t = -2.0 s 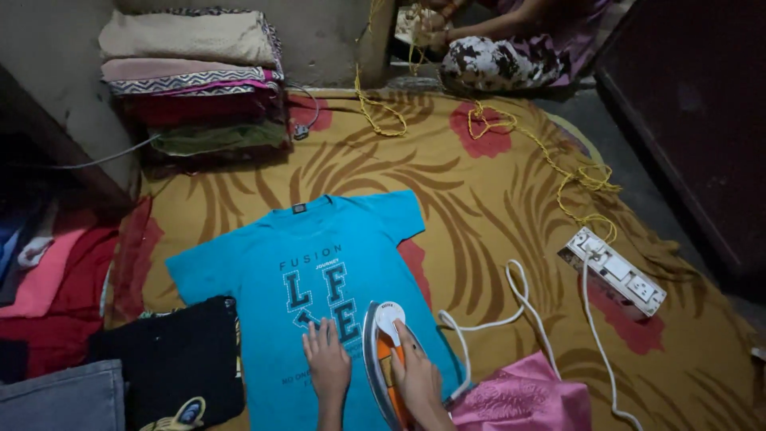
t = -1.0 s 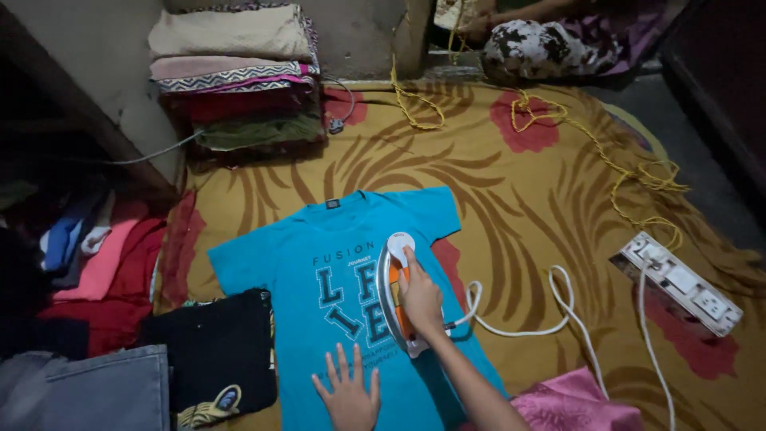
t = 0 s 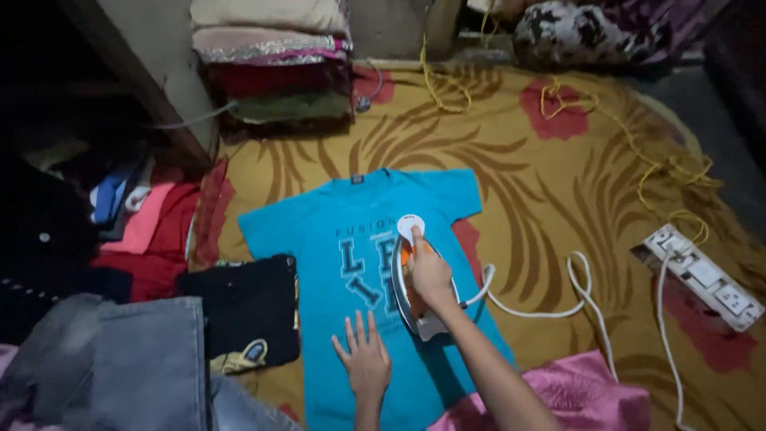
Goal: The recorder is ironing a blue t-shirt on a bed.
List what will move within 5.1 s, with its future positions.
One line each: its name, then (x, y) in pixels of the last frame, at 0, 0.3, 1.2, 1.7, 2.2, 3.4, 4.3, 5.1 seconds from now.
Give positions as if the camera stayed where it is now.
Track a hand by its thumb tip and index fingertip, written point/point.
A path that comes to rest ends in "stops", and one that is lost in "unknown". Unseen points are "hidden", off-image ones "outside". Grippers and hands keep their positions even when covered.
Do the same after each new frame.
orange and white electric iron: (418, 278) (419, 322) (405, 301) (396, 274) (396, 263) (406, 328) (382, 333) (374, 262)
left hand: (378, 336)/(368, 311) (375, 336)/(364, 309) (380, 333)/(364, 313) (363, 333)/(354, 312) (345, 329)/(325, 309) (342, 327)/(321, 306) (333, 340)/(326, 313) (321, 338)/(310, 314)
right hand: (412, 257)/(418, 227) (417, 303)/(423, 268) (399, 287)/(410, 254) (390, 255)/(400, 223) (392, 249)/(400, 217) (407, 319)/(413, 281) (379, 319)/(388, 286) (369, 247)/(374, 215)

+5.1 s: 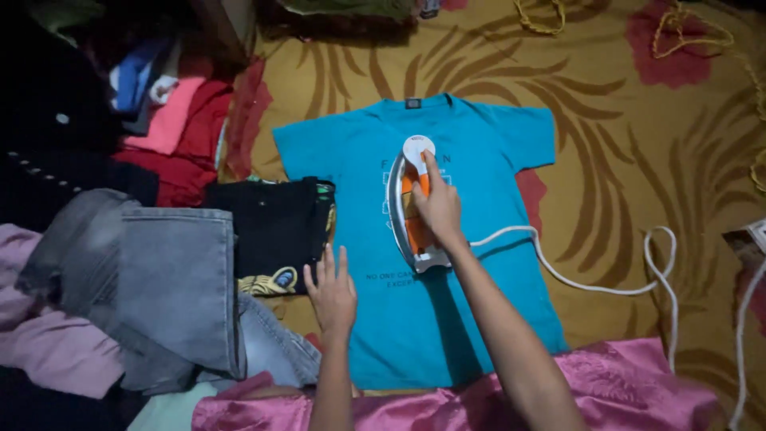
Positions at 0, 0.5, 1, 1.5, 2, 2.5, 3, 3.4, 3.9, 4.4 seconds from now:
orange and white electric iron: (416, 205) (413, 203) (431, 244) (424, 328) (400, 250) (399, 180) (401, 173) (441, 232) (465, 260) (501, 189)
left hand: (347, 275)/(339, 249) (365, 273)/(358, 248) (360, 272)/(353, 246) (355, 268)/(345, 242) (366, 268)/(347, 242) (378, 274)/(347, 242) (376, 271)/(349, 241) (372, 269)/(345, 238) (375, 257)/(351, 230) (395, 249)/(373, 222)
right hand: (413, 187)/(426, 151) (412, 188)/(424, 151) (430, 231)/(439, 187) (427, 312)/(437, 268) (400, 233)/(408, 192) (400, 163)/(407, 124) (401, 162)/(399, 115) (447, 227)/(446, 180) (471, 254)/(478, 211) (505, 182)/(517, 142)

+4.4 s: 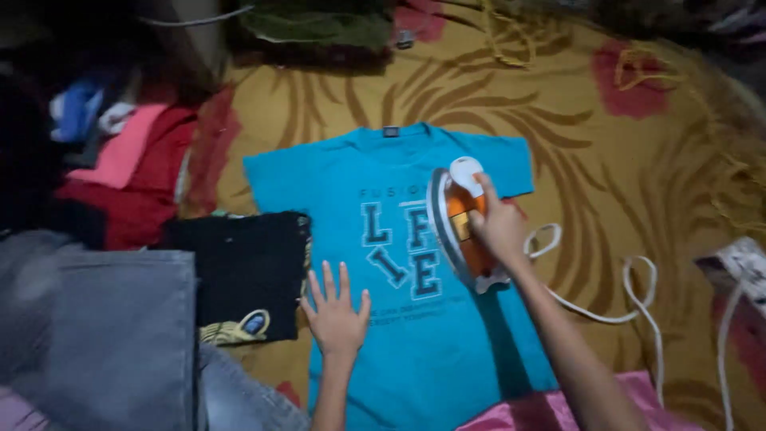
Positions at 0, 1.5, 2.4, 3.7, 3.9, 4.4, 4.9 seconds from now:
orange and white electric iron: (467, 224) (439, 182) (464, 246) (461, 154) (466, 177) (482, 229) (486, 182)
left hand: (363, 295)/(337, 268) (419, 302)/(395, 269) (409, 296)/(398, 265) (415, 292)/(401, 262) (415, 292)/(401, 261) (412, 295)/(400, 265) (410, 297)/(397, 265)
right hand: (470, 217)/(478, 177) (443, 168)/(456, 130) (472, 234)/(484, 194) (471, 143)/(477, 103) (474, 166)/(481, 127) (492, 219)/(504, 178) (492, 166)/(505, 130)

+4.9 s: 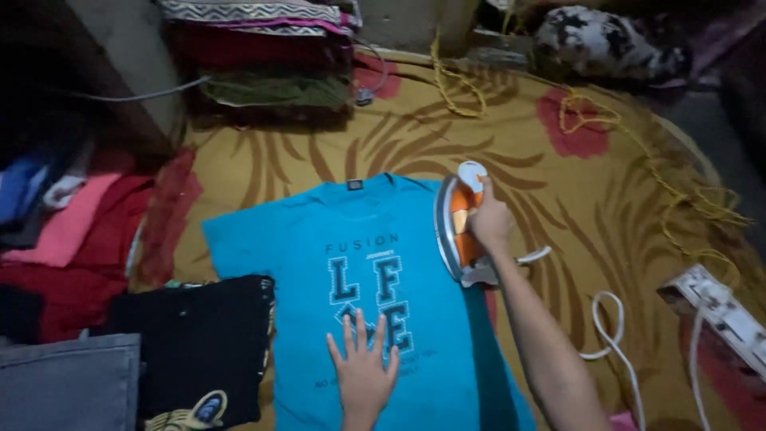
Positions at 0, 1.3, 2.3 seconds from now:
orange and white electric iron: (467, 225) (467, 266) (476, 214)
left hand: (393, 348)/(378, 315) (395, 343)/(380, 310) (414, 319)/(388, 284)
right hand: (472, 210)/(482, 175) (475, 254)/(488, 216) (483, 196)/(496, 165)

